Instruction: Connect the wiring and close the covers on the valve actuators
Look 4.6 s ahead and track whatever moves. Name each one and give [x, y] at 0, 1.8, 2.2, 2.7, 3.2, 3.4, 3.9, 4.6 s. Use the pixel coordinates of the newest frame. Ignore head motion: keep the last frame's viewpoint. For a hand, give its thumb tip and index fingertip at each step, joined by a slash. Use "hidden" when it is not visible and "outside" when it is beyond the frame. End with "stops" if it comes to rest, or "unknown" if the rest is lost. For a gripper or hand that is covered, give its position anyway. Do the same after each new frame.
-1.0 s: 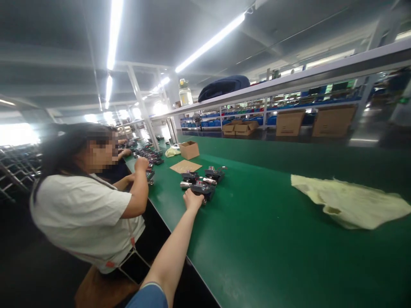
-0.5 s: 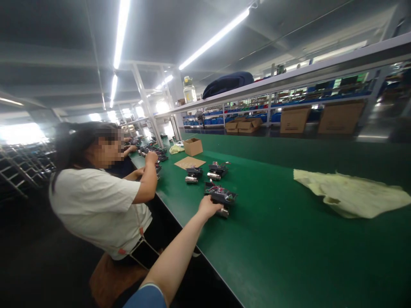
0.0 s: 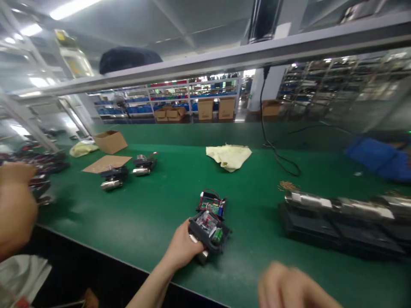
dark gray actuator body with steel valve: [209, 233] [251, 293] [255, 265] stops
dark gray actuator cover with circuit board: [211, 205] [241, 223] [251, 217] [251, 204] [251, 207] [249, 205] [251, 206] [255, 210]
left hand: [204, 243]/[203, 231] [245, 286]/[241, 258] [229, 214]/[230, 211] [241, 199]/[240, 205] [245, 208]/[244, 208] [243, 203]/[241, 207] [246, 207]/[244, 208] [252, 214]/[247, 212]
right hand: [263, 269]/[248, 245] [249, 206]/[232, 211] [262, 202]/[243, 201] [258, 207]/[253, 198] [256, 210]/[254, 203] [258, 206]/[251, 202] [258, 206]/[251, 202] [262, 208]/[259, 211]

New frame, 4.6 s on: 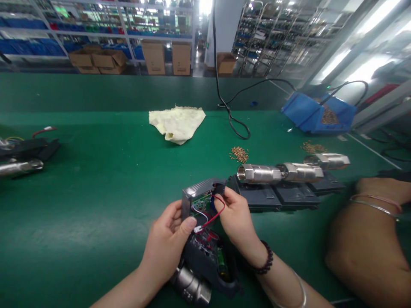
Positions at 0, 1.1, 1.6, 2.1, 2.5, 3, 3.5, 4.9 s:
dark gray actuator body with steel valve: [207, 264] [212, 280] [225, 286] [225, 286] [225, 286] [222, 282] stops
dark gray actuator cover with circuit board: [202, 201] [215, 203] [217, 200] [211, 198] [221, 206] [200, 204] [198, 205] [205, 212]
left hand: [196, 215]/[193, 203] [184, 287]/[185, 223] [181, 252]/[222, 266] [181, 235]/[179, 207] [197, 210]/[190, 205] [177, 212]/[197, 218] [171, 212]/[196, 224] [175, 219]/[197, 232]
right hand: [210, 195]/[208, 198] [238, 179]/[211, 198] [235, 178]/[210, 194] [234, 176]/[206, 184] [244, 179]/[217, 198] [321, 227]/[273, 218] outside/[283, 298] outside

